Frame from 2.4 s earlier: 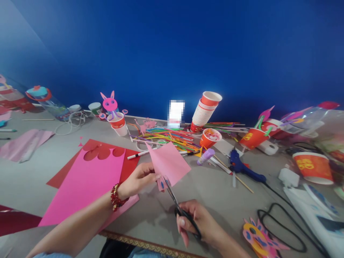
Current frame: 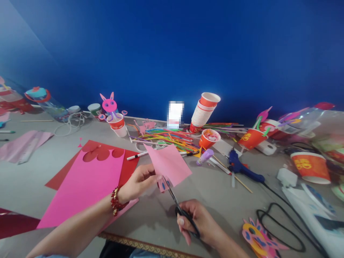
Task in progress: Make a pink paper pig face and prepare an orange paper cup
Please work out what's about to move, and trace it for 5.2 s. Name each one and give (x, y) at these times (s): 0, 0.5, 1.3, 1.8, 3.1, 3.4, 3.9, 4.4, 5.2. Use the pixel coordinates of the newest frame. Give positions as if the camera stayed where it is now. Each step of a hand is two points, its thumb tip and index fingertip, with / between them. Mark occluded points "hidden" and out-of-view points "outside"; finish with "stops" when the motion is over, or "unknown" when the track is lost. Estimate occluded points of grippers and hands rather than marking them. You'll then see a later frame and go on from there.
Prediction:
left hand: (163, 175)/(167, 181) (164, 176)/(168, 182) (164, 180)/(169, 185) (165, 180)/(169, 185) (167, 182)/(171, 188) stops
right hand: (173, 219)/(182, 229) (174, 217)/(183, 228) (178, 217)/(184, 230) stops

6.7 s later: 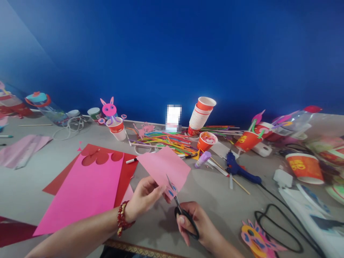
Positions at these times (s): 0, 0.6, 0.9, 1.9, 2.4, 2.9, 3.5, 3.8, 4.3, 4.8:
left hand: (167, 186)/(169, 191) (167, 185)/(170, 191) (166, 184)/(170, 190) (161, 178)/(166, 180) (164, 178)/(168, 187) stops
right hand: (177, 216)/(183, 231) (177, 215)/(181, 231) (177, 215)/(181, 230) (180, 227)/(180, 239) (176, 218)/(177, 232) (176, 214)/(177, 231) (175, 213)/(177, 229) (176, 213)/(178, 229) (176, 213)/(178, 229) (176, 216)/(180, 230)

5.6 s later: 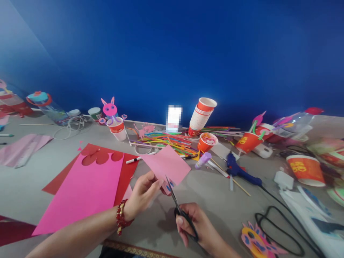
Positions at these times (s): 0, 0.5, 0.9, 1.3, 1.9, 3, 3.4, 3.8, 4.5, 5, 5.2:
light pink paper with blue drawings: (168, 166) (168, 167) (169, 168) (169, 168) (172, 169) stops
left hand: (164, 179)/(168, 188) (162, 178)/(168, 189) (162, 178)/(168, 188) (162, 178)/(167, 188) (162, 178)/(164, 188) (162, 178)/(164, 189) (161, 179)/(163, 190) (161, 178)/(163, 189) (159, 176)/(161, 188) stops
right hand: (177, 218)/(181, 232) (176, 218)/(181, 231) (174, 218)/(181, 231) (174, 218)/(182, 232) (174, 219)/(182, 231) (172, 220)/(181, 233) (172, 221)/(182, 232) (172, 221)/(181, 231) (176, 225)/(180, 237) stops

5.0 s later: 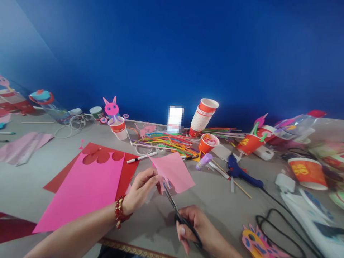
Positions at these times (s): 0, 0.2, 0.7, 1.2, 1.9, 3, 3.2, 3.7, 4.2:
right hand: (176, 227)/(183, 238) (174, 227)/(183, 237) (173, 227)/(182, 235) (171, 229)/(182, 236) (170, 232)/(181, 236) (171, 228)/(183, 237) stops

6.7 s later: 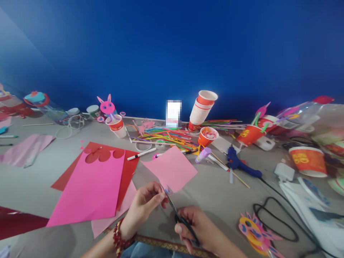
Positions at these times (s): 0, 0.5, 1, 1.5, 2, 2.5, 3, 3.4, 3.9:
right hand: (171, 226)/(183, 234) (170, 224)/(181, 235) (171, 226)/(180, 239) (168, 227)/(181, 238) (171, 226)/(181, 239) (173, 224)/(181, 237) (170, 225)/(180, 239) (172, 226)/(180, 243) (170, 226)/(180, 244)

